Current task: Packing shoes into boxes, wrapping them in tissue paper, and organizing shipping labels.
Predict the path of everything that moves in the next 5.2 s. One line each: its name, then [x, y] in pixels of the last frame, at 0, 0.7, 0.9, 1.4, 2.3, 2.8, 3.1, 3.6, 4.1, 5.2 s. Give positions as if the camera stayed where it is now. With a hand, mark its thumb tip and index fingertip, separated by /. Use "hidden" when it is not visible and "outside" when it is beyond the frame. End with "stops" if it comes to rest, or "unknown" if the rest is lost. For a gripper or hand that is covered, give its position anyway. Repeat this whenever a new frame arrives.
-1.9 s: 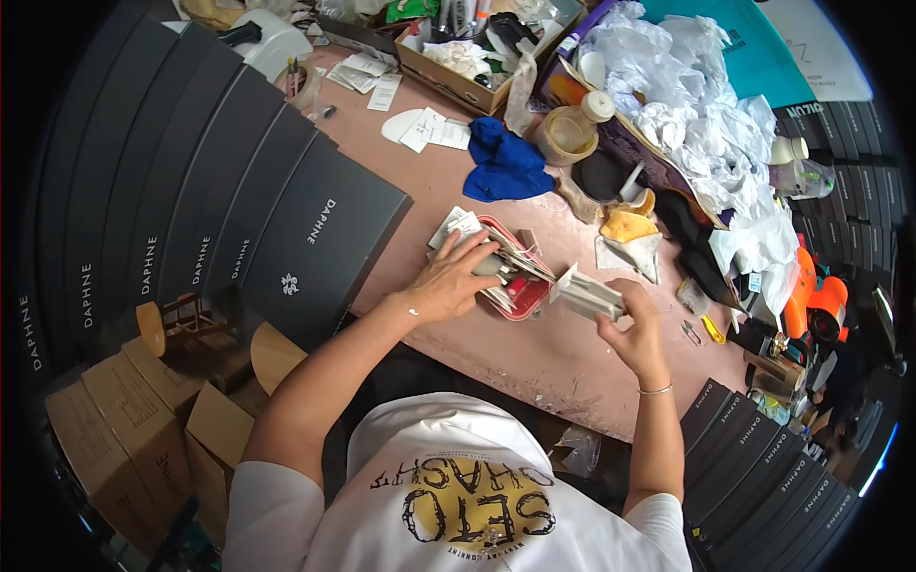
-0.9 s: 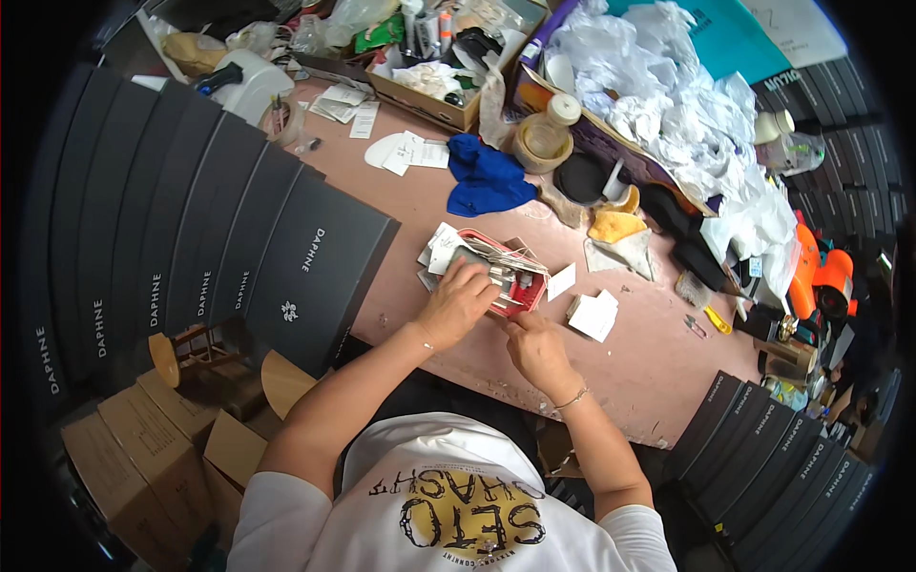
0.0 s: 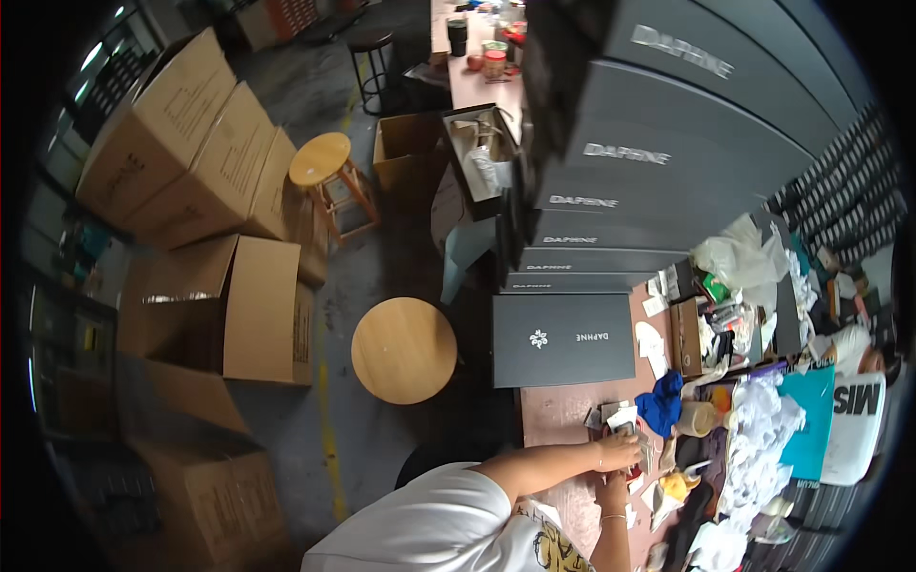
thick stack of white tags: [627, 518] [627, 518] [627, 518] [627, 518] [627, 518] [610, 513] [607, 516] [598, 514] [602, 519] [628, 468]
left hand: [627, 463]/[627, 459] [630, 463]/[632, 460] [629, 464]/[628, 462] [616, 456]/[620, 454] [579, 493]/[576, 498] [566, 472]/[560, 474] [578, 468]/[572, 467] [559, 473]/[553, 474] [600, 458]/[582, 467] [609, 452]/[590, 467]
right hand: [598, 477]/[609, 468] [599, 480]/[602, 478] [598, 483]/[600, 481] [593, 481]/[595, 471] [583, 511]/[591, 505] [594, 528]/[619, 513] [586, 531]/[610, 523] [578, 524]/[601, 517] [582, 529]/[603, 524] [607, 479]/[638, 459]

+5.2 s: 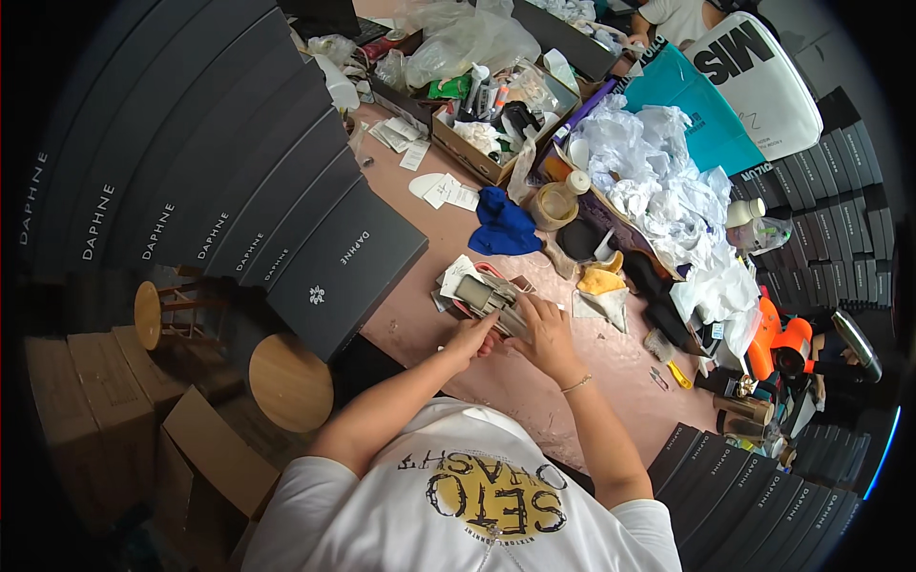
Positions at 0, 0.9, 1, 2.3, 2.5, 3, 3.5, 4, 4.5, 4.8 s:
left hand: [496, 311]/[496, 335] [446, 327]/[441, 318] [444, 323]/[437, 309] [493, 304]/[493, 317] [486, 298]/[487, 312] [480, 343]/[481, 348] [474, 319]/[477, 324] [432, 305]/[431, 305] [366, 233]/[364, 229] [366, 231]/[365, 228]
right hand: [511, 338]/[521, 297] [553, 321]/[559, 307] [554, 322]/[559, 310] [497, 332]/[510, 283] [493, 322]/[497, 288] [503, 305]/[505, 287] [502, 310]/[509, 290] [469, 209]/[463, 195] [440, 188]/[439, 184] [398, 137]/[398, 121]

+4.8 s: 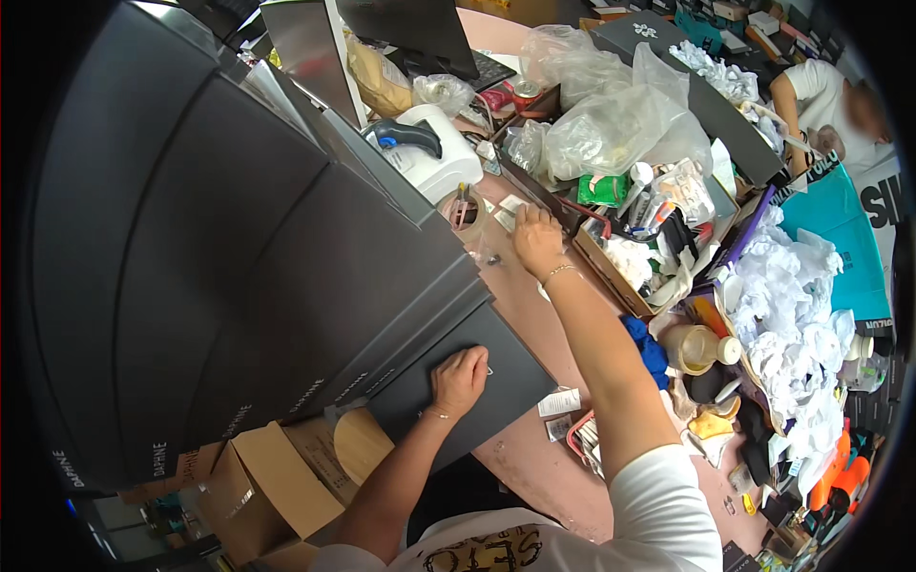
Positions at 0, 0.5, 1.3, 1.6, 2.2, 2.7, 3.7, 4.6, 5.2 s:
small red plastic basket: [588, 440] [588, 440] [588, 440] [588, 440] [607, 443] [605, 440] [622, 423] [588, 356] [588, 359]
loose pile of white labels: [511, 213] [516, 221] [606, 425] [606, 427] [605, 427] hidden hidden hidden hidden
left hand: [484, 355]/[482, 351] [484, 356]/[483, 353] [485, 348]/[481, 344] [566, 435]/[560, 407] [592, 433]/[584, 404] [570, 418]/[564, 403] [574, 386]/[584, 381] [552, 316]/[538, 330] [549, 295]/[540, 275]
right hand: [524, 227]/[525, 207] [536, 229]/[532, 213] [611, 450]/[623, 416] [606, 449]/[611, 431] [603, 454]/[615, 434] [604, 490]/[660, 444] [621, 450]/[667, 403] [585, 401]/[624, 355] [583, 404]/[622, 360]

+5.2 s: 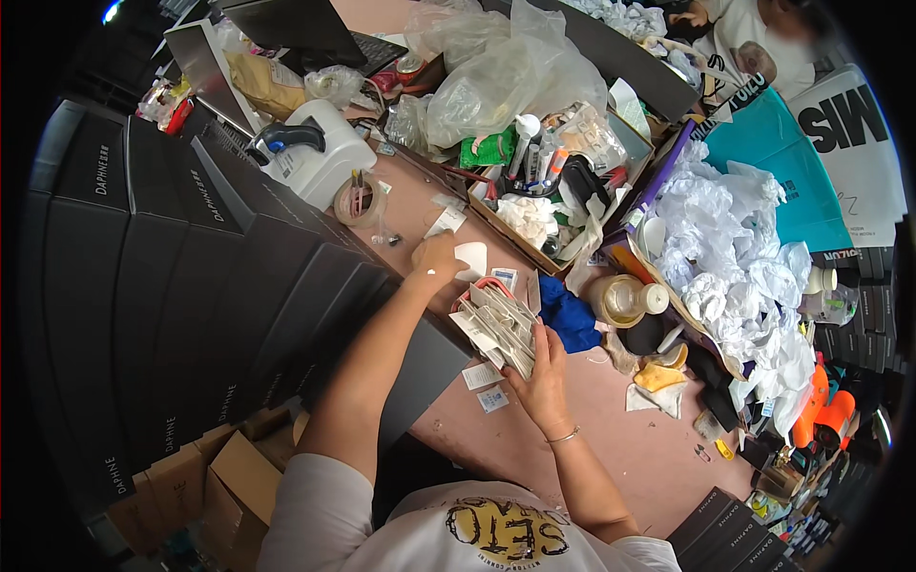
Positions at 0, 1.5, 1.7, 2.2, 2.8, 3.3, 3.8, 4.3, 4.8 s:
small red plastic basket: [497, 326] [456, 255] [465, 251] stops
white teardrop-shaped shoe pad: [471, 260] [427, 277] [421, 277] [465, 326] [701, 280] hidden hidden hidden hidden
left hand: [463, 265]/[452, 246] [428, 284]/[423, 291] [418, 281]/[416, 286] [452, 331]/[450, 324] [496, 423]/[510, 410] [479, 467]/[488, 450] [350, 534]/[356, 519] [269, 554]/[271, 547] [226, 495]/[227, 489]
right hand: [510, 372]/[542, 322] [506, 265]/[508, 258] [494, 276]/[494, 274] [501, 268]/[498, 273] [694, 306]/[697, 296] [575, 424]/[575, 401] [368, 536]/[359, 523] [274, 555]/[267, 553] [231, 500]/[223, 494]

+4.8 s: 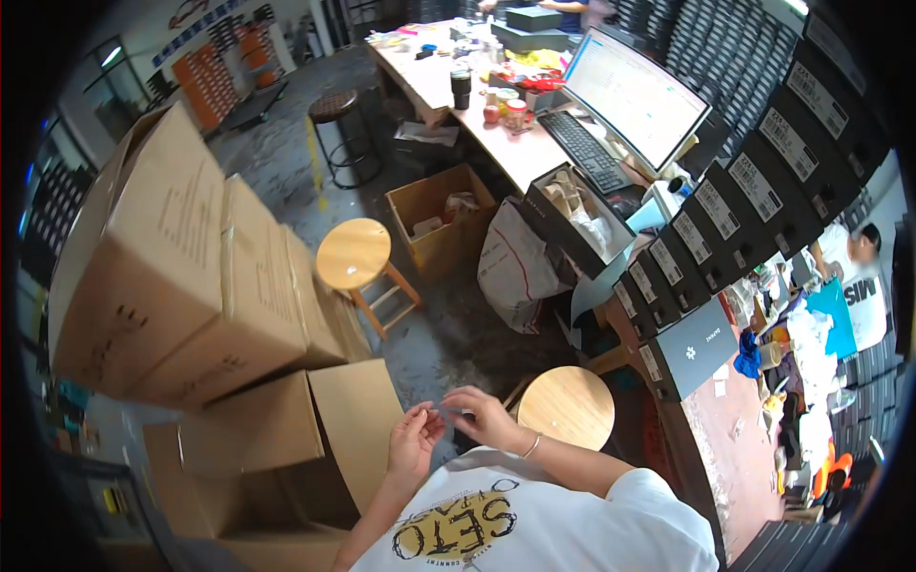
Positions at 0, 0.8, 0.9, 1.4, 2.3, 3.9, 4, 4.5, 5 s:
left hand: [421, 414]/[429, 406] [453, 230]/[460, 237] [475, 220]/[481, 227] [535, 195]/[535, 197] [535, 194]/[537, 196] [542, 198]/[542, 198] [540, 202]/[539, 202] [539, 191]/[539, 193] [553, 184]/[554, 187]
right hand: [452, 419]/[445, 406] [543, 247]/[545, 243] [567, 238]/[568, 236] [573, 212]/[574, 205] [594, 200]/[590, 201] [585, 213]/[584, 215] [580, 215]/[580, 216] [567, 210]/[570, 211] [569, 210]/[566, 213]

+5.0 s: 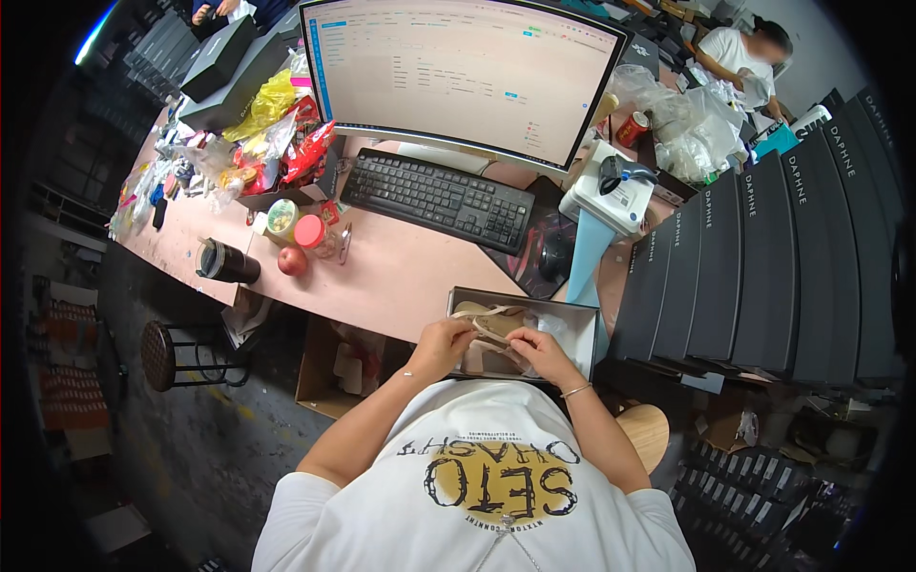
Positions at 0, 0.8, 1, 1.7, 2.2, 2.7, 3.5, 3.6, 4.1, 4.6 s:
left hand: [470, 336]/[470, 331] [458, 353]/[469, 355] [474, 370]/[482, 374] [464, 344]/[472, 346] [482, 371]/[488, 370] [487, 357]/[499, 354] [493, 360]/[499, 359] [494, 360]/[499, 358] [494, 354]/[501, 347] [495, 354]/[502, 348]
right hand: [512, 343]/[508, 343] [525, 358]/[519, 344] [524, 361]/[520, 353] [530, 381]/[526, 370] [513, 371]/[507, 354] [515, 350]/[509, 344] [512, 358]/[506, 359] [510, 358]/[506, 359] [512, 353]/[506, 351] [511, 353]/[504, 351]

